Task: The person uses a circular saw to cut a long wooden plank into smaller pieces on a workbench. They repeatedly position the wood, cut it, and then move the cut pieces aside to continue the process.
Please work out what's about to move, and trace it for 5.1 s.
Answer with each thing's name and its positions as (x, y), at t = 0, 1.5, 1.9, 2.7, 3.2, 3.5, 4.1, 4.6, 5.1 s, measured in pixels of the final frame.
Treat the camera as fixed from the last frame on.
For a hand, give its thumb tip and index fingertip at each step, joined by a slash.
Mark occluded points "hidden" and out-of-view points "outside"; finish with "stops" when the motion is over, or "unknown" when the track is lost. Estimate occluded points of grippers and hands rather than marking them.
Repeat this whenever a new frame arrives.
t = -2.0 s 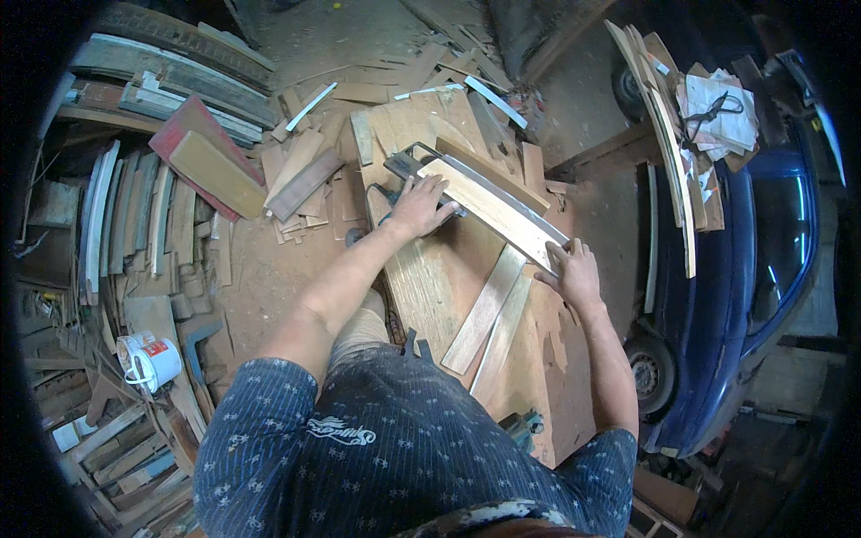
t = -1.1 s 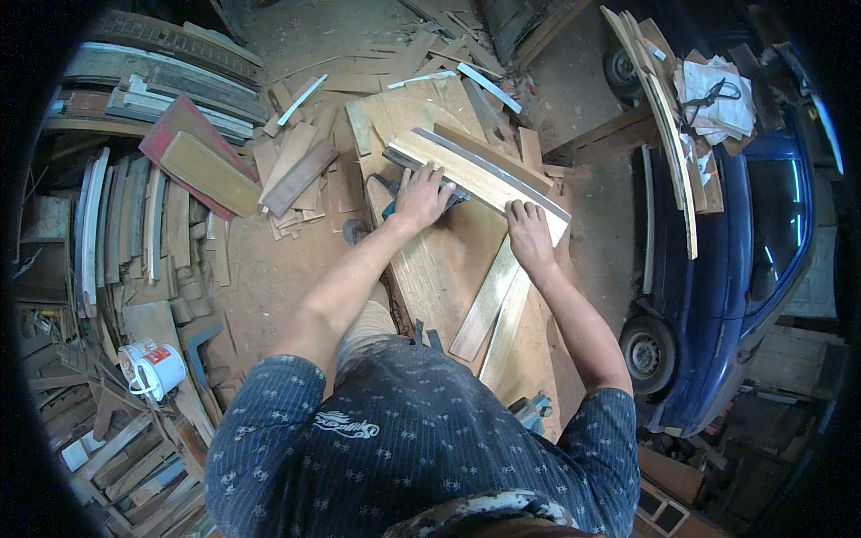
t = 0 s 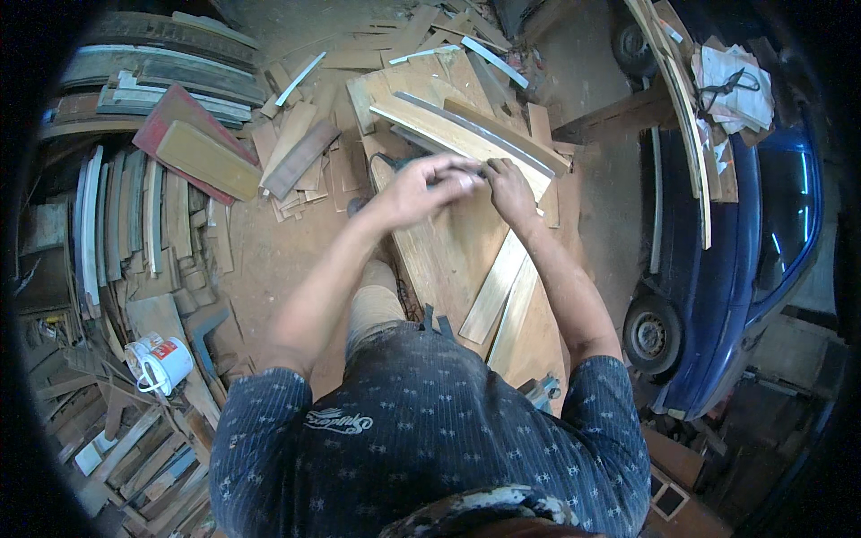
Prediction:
pale wooden plank: (461, 140) (429, 126) (421, 123) (408, 121) (406, 117) (410, 118) (407, 119) (399, 117) (333, 130)
thin gray-faced wood strip: hidden hidden hidden hidden hidden hidden (420, 103) (415, 101) (450, 110)
left hand: (472, 183)/(478, 167) (443, 234)/(439, 237) (425, 201)/(434, 206) (427, 201)/(438, 204) (421, 206)/(432, 208) (351, 149)/(364, 158) (388, 113)/(385, 121) (382, 108)/(377, 117) (310, 123)/(318, 123)
right hand: (493, 181)/(485, 168) (439, 157)/(439, 154) (422, 154)/(424, 152) (403, 148)/(409, 142) (400, 146)/(407, 139) (405, 146)/(411, 141) (405, 157)/(411, 139) (404, 155)/(409, 136) (362, 200)/(367, 167)

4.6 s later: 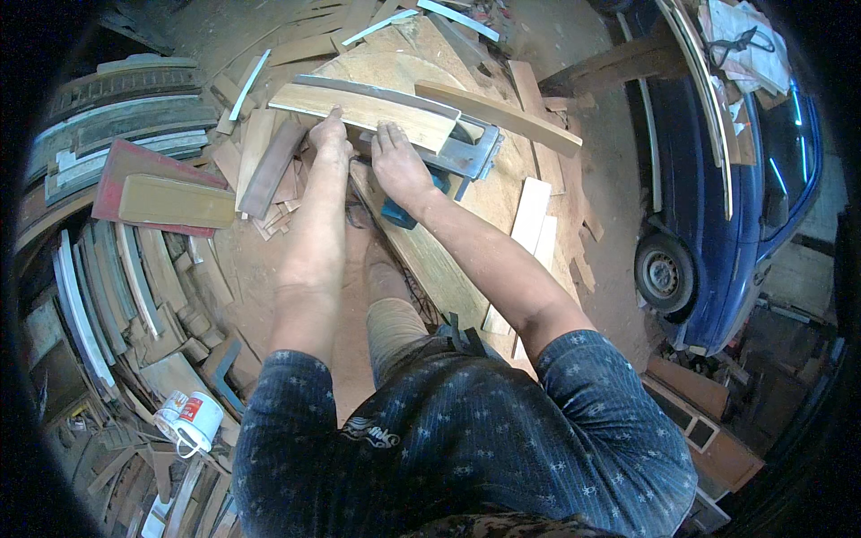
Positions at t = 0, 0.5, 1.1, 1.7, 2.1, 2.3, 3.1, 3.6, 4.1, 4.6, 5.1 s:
pale wooden plank: (363, 112) (291, 147) (403, 237) (507, 239) (498, 231) (506, 235) (521, 275) (511, 329) (495, 370) (575, 393) (563, 384)
light wooden slat: (530, 221) (530, 221) (530, 221) (530, 221) (530, 221) (530, 221) (519, 298) (518, 356) (504, 394) (578, 410) (566, 393)
light wooden slat: (542, 256) (542, 256) (542, 256) (542, 256) (542, 256) (542, 256) (537, 279) (526, 339) (501, 383) (576, 401) (569, 391)
thin gray-faced wood strip: (378, 91) (414, 85) stops
left hand: (340, 105)/(338, 114) (263, 149)/(271, 145) (392, 269)/(398, 230) (473, 411)/(463, 409) (479, 489)/(481, 469) outside/(527, 532) outside outside (496, 432)/(489, 409) (455, 447)/(449, 442) (362, 452)/(365, 455)
right hand: (381, 159)/(381, 134) (349, 244)/(343, 206) (480, 366)/(536, 326) (485, 301)/(526, 292) (477, 291)/(512, 275) (485, 293)/(521, 275) (500, 334)/(538, 318) (508, 384)/(497, 374) (486, 410)/(473, 401) (542, 452)/(553, 432) (539, 410)/(565, 409)

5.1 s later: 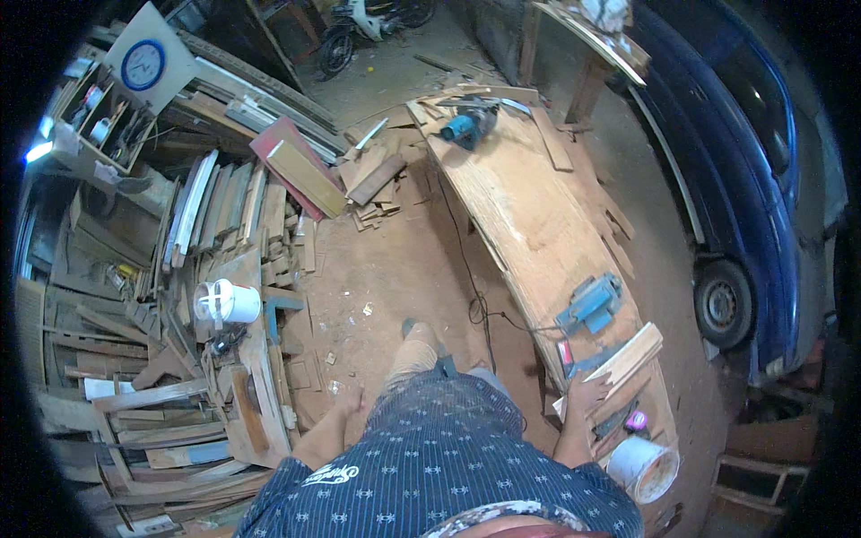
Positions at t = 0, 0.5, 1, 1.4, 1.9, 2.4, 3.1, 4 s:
pale wooden plank: (612, 369) (634, 346) stops
light wooden slat: (616, 374) (636, 353) stops
light wooden slat: (620, 379) (640, 357) stops
thin gray-faced wood strip: (464, 97) (464, 97) (464, 97) (464, 97) (454, 102) (451, 110) (418, 103) (513, 57)
left hand: (363, 387)/(364, 397) (354, 385)/(363, 390) (325, 281)/(334, 291) (340, 258)/(345, 267) (361, 201)/(364, 210) (366, 218)/(369, 224) (349, 188)/(351, 195) (362, 158)/(364, 168)
right hand: (579, 371)/(612, 374) (477, 265)/(489, 248) (502, 324)/(506, 328) (501, 242)/(512, 242) (480, 97)/(484, 93) (460, 100)/(458, 107) (423, 115)/(429, 116) (517, 66)/(529, 73)

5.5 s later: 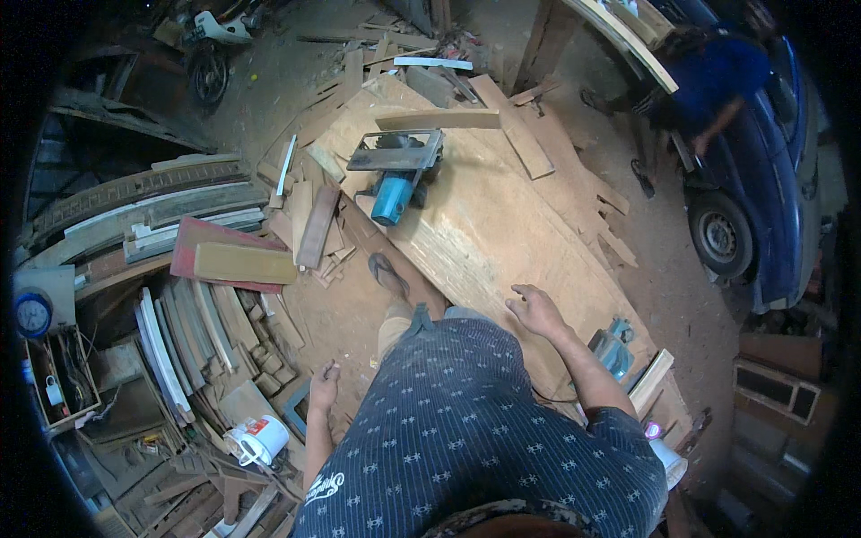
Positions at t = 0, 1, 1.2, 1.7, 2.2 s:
left hand: (339, 368)/(333, 363) (349, 353)/(351, 354) (350, 355)/(351, 356) (350, 356)/(349, 353) (151, 335)/(141, 290)
right hand: (510, 304)/(515, 289) (514, 308)/(519, 293) (512, 309)/(518, 295) (518, 293)/(524, 279) (742, 312)/(766, 185)

